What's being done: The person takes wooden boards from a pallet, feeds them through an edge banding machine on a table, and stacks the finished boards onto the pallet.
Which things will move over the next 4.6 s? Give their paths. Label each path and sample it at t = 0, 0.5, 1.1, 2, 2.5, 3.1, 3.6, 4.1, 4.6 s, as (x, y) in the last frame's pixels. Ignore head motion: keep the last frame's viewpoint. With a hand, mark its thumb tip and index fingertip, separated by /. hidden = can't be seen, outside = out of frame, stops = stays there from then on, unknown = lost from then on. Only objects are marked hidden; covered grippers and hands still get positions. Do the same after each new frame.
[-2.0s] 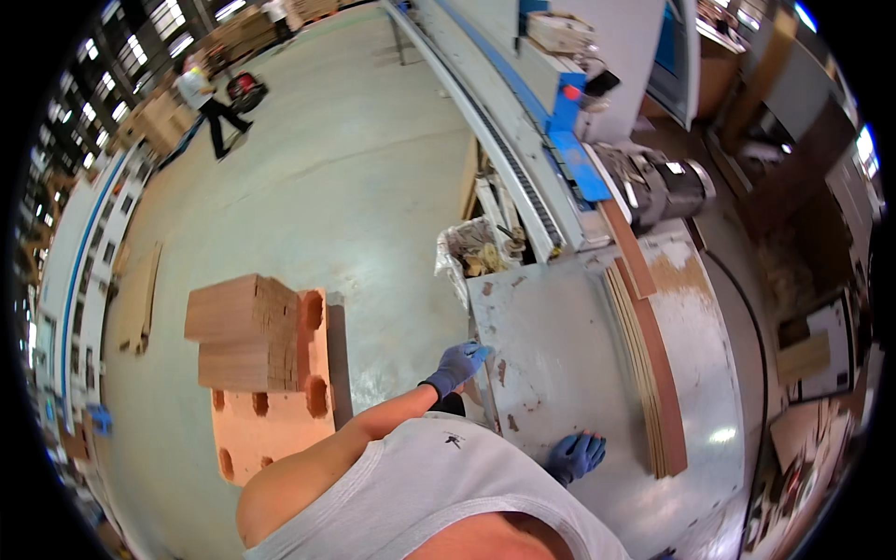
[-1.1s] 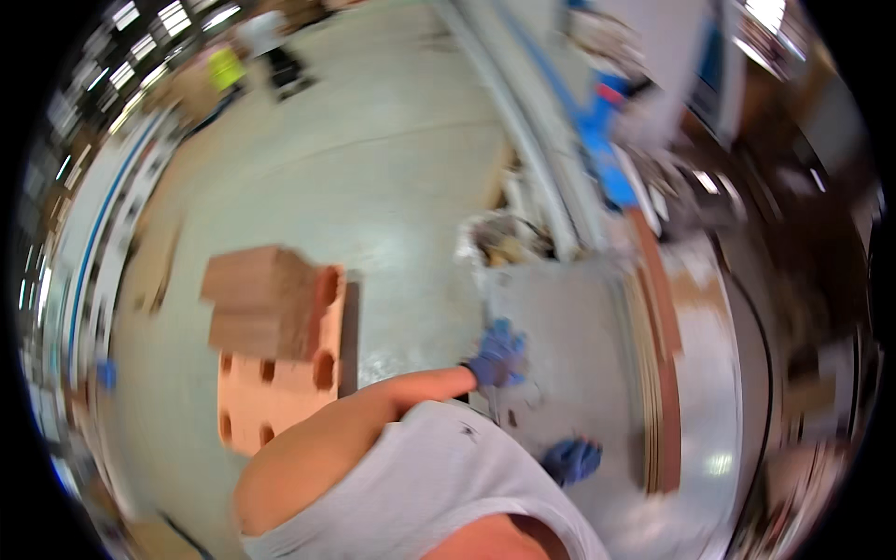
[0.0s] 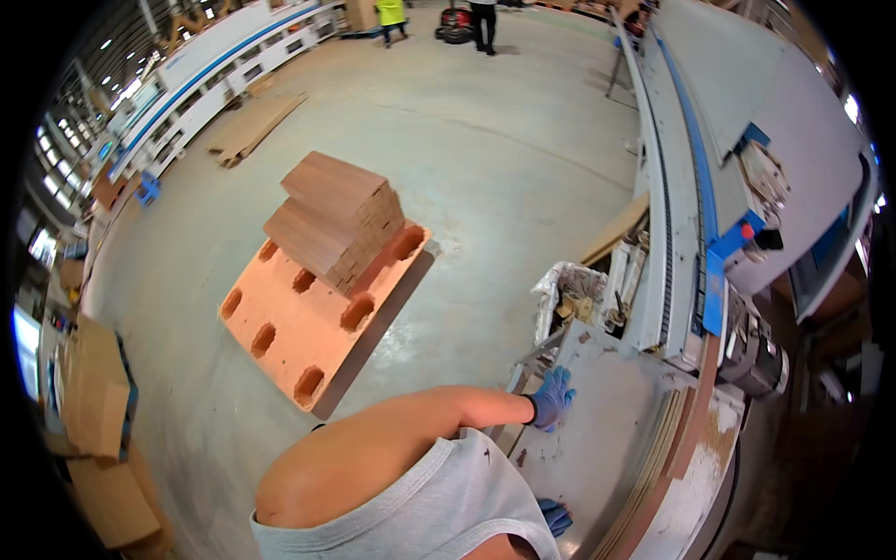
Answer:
bundle of long brown wooden boards: (652, 476) (652, 476) (652, 476) (652, 476) (652, 476) (652, 476) (652, 476) (672, 481) (558, 450)
right hand: (548, 491)/(557, 487) (552, 504)/(561, 506) (550, 507)/(559, 508) (618, 522)/(616, 524) (659, 487)/(671, 488) (644, 512)/(663, 510) (630, 547)/(647, 544) (654, 487)/(649, 481) (552, 476)/(561, 455)

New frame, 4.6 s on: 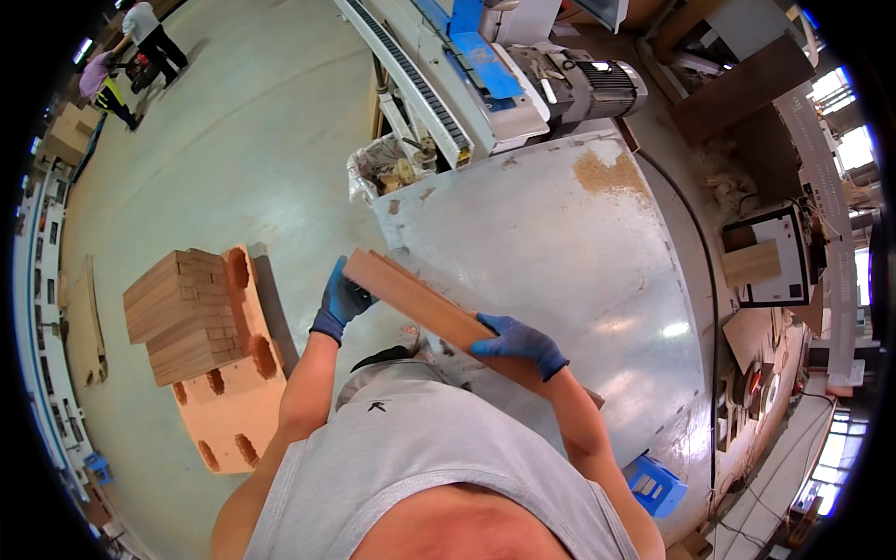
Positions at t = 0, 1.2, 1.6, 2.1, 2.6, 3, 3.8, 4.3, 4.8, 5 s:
bundle of long brown wooden boards: (455, 325) (506, 302) (510, 323) (522, 343) (523, 336) (527, 352) (534, 348) (496, 321) (410, 294) (367, 298)
left hand: (347, 261)/(365, 263) (430, 206)/(439, 204) (424, 206)/(438, 204) (444, 216)/(459, 216) (443, 220)/(457, 218) (437, 217)/(449, 211) (495, 295)/(502, 274) (440, 285)/(444, 262) (384, 299)/(412, 290) (365, 300)/(399, 287)
right hand: (478, 346)/(472, 317) (498, 356)/(525, 307) (483, 355)/(512, 320) (483, 361)/(520, 325) (486, 367)/(524, 332) (488, 362)/(520, 333) (495, 374)/(528, 337) (486, 371)/(511, 333) (436, 344)/(456, 304) (410, 341)/(424, 298)

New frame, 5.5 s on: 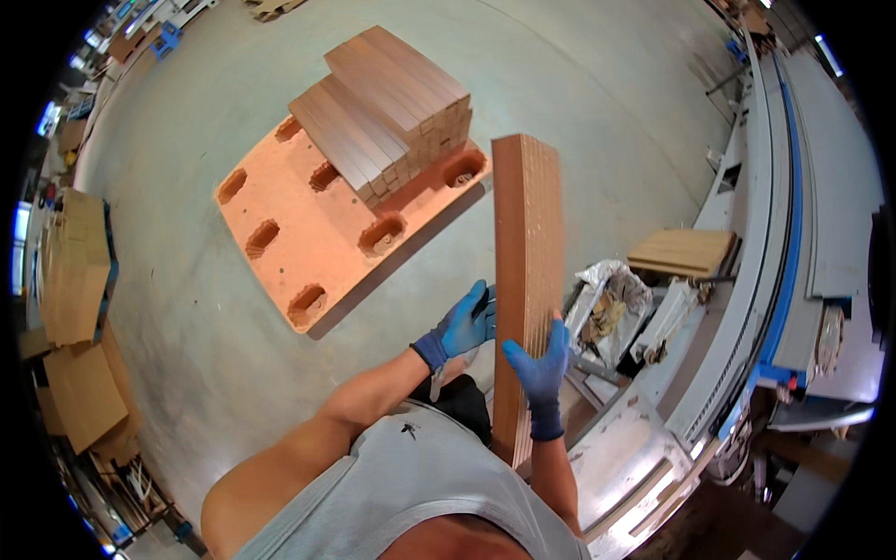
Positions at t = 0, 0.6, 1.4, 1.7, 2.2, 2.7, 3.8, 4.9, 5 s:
bundle of long brown wooden boards: (528, 294) (399, 181) (369, 140) (365, 126) (365, 124) (371, 124) (369, 120) (368, 112) (368, 112)
left hand: (479, 286)/(510, 292) (389, 194)/(402, 194) (363, 138)/(369, 142) (358, 127)/(366, 131) (356, 125)/(358, 134) (360, 114)/(359, 124) (366, 105)/(354, 124) (344, 134)/(342, 134) (325, 123)/(320, 123)
right hand: (507, 346)/(551, 315) (399, 174)/(400, 172) (366, 130)/(376, 137) (396, 147)/(395, 153) (416, 161)/(417, 163) (422, 162)/(421, 163) (424, 163)/(417, 165) (449, 207)/(450, 211) (419, 196)/(420, 201)

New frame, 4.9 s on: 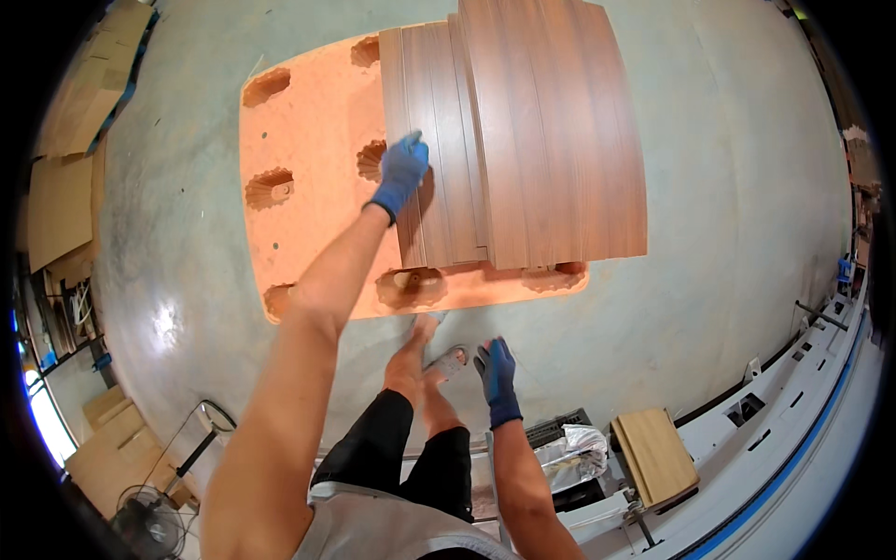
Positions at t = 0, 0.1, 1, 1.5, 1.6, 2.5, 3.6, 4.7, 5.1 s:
left hand: (422, 145)/(420, 135) (402, 107)/(396, 95) (442, 23)/(443, 19) (450, 22)/(440, 20) (447, 24)/(446, 23) (398, 190)/(393, 187) (380, 314)/(378, 316) (444, 424)/(432, 426) (478, 451)/(474, 432)
right hand: (495, 344)/(492, 338) (470, 312)/(468, 308) (454, 281)/(473, 274) (471, 271)/(479, 269) (472, 271)/(481, 270) (465, 257)/(462, 268) (470, 420)/(469, 424) (412, 522)/(404, 519) (426, 548)/(420, 543)

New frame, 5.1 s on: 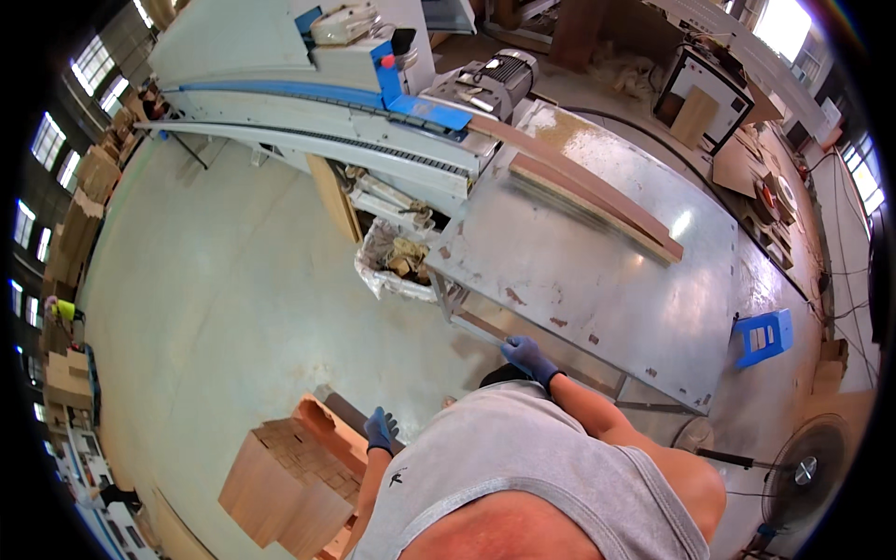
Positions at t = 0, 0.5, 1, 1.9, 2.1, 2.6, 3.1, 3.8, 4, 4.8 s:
left hand: (380, 407)/(383, 410) (428, 391)/(426, 395) (418, 368)/(418, 374) (434, 385)/(437, 390) (431, 384)/(438, 392) (435, 382)/(435, 387) (439, 376)/(440, 380) (438, 367)/(437, 372) stops
right hand: (503, 346)/(509, 350) (556, 284)/(558, 270) (586, 288)/(590, 274) stops

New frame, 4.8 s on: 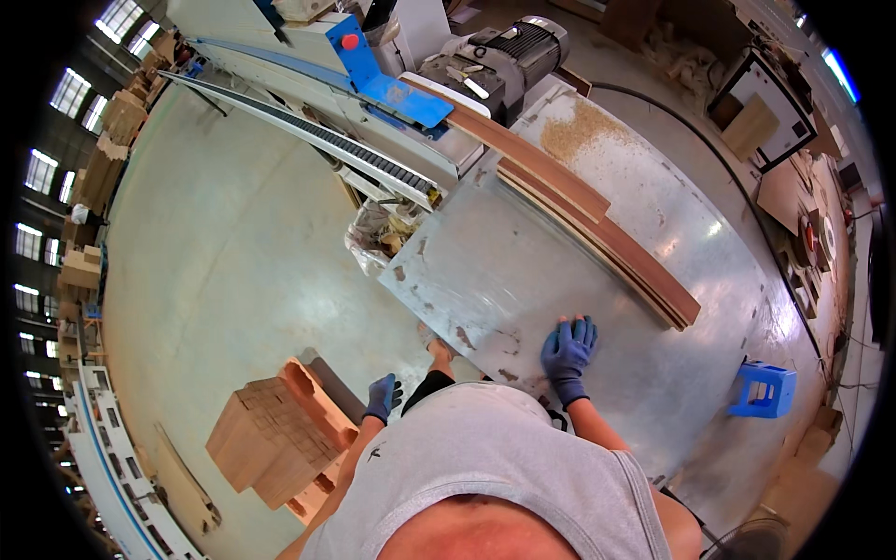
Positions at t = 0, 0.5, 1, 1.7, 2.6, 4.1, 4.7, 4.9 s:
left hand: (393, 374)/(395, 376) (391, 375)/(392, 377) (389, 376)/(390, 376) (391, 376)/(392, 378) (393, 376)/(395, 377) (393, 373)/(395, 374) (379, 342)/(384, 345) (370, 295)/(376, 299)

